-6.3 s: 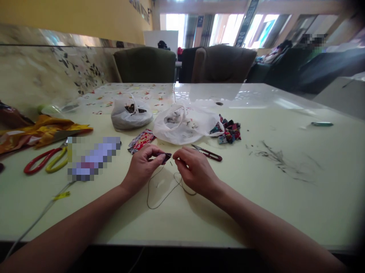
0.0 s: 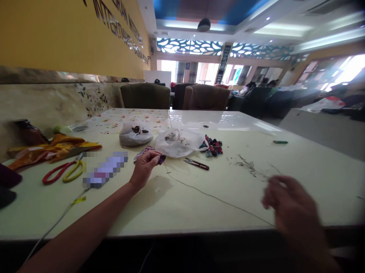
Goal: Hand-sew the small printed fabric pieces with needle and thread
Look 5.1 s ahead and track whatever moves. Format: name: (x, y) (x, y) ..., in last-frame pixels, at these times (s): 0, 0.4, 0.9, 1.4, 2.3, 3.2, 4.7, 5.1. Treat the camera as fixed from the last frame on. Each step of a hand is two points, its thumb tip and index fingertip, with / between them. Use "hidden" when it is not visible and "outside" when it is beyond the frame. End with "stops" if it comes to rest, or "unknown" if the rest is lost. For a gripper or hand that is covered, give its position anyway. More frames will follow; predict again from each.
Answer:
needle with dark thread: (220, 200) (182, 181) (171, 176) (202, 183) (172, 178) (173, 176) (156, 179) (162, 178)
right hand: (252, 177)/(252, 178) (171, 155)/(172, 156) (167, 159)/(166, 161) (161, 176)/(162, 179) (171, 160)/(171, 164) (171, 157)/(171, 162) (160, 196)/(169, 195) (165, 179)/(171, 180)

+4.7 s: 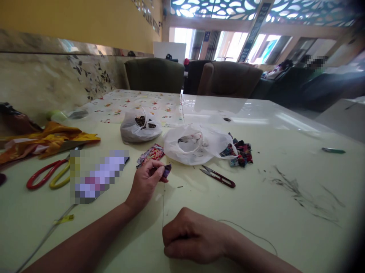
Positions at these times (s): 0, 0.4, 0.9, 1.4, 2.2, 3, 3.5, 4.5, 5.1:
small dark purple printed fabric piece: (167, 171) (167, 172) (177, 186) (175, 182) (176, 184) (175, 183) (175, 184) (175, 188) (173, 190)
needle with dark thread: (164, 212) (172, 204) (181, 195) (179, 191) (179, 193) (178, 193) (182, 194) (179, 196) (178, 190)
left hand: (166, 167)/(164, 169) (166, 167)/(166, 169) (178, 179)/(177, 184) (174, 177)/(172, 180) (175, 180)/(174, 184) (177, 180)/(175, 183) (177, 180)/(176, 183) (178, 184)/(175, 185) (177, 185)/(174, 183)
right hand: (170, 249)/(185, 253) (177, 205)/(185, 209) (181, 182)/(183, 187) (184, 180)/(182, 186) (184, 182)/(182, 188) (182, 180)/(180, 185) (183, 179)/(177, 180) (180, 182)/(179, 187) (179, 184)/(178, 189)

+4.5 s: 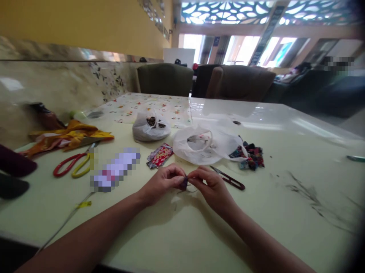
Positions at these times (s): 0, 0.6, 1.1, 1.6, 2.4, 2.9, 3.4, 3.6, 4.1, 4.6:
small dark purple printed fabric piece: (184, 183) (182, 185) (182, 184) (182, 187) (179, 174) (174, 167) (183, 178) (190, 191) (189, 195) (190, 195)
needle with dark thread: (188, 191) (186, 186) (187, 177) (186, 174) (258, 191) (260, 225) (262, 257) (233, 236) (202, 224) (202, 221)
left hand: (187, 178)/(185, 180) (186, 180)/(183, 179) (188, 188)/(187, 187) (189, 190)/(183, 190) (179, 172)/(177, 170) (172, 165)/(172, 164) (182, 175)/(179, 174) (188, 186)/(185, 186) (189, 190)/(189, 191) (190, 191)/(187, 192)
right hand: (189, 178)/(188, 183) (188, 180)/(187, 184) (190, 185)/(185, 188) (187, 187)/(181, 191) unknown

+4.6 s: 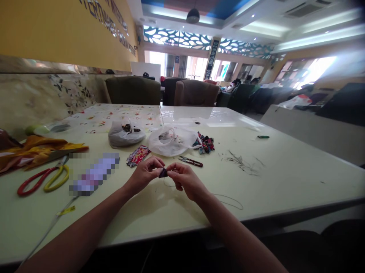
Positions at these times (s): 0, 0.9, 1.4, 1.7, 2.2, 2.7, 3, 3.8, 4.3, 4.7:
needle with dark thread: (172, 186) (202, 196) (193, 204) (177, 204) (176, 203) (170, 196) stops
left hand: (163, 170)/(161, 172) (160, 165)/(158, 167) (159, 164)/(157, 165) (162, 166)/(161, 167) (164, 167)/(163, 167) (162, 166)/(161, 167) (162, 166)/(162, 166) (164, 166)/(163, 167) stops
right hand: (166, 171)/(168, 172) (163, 181)/(168, 188) (156, 212)/(163, 219) (173, 171)/(174, 174) (174, 165)/(173, 165) (169, 167)/(167, 169) stops

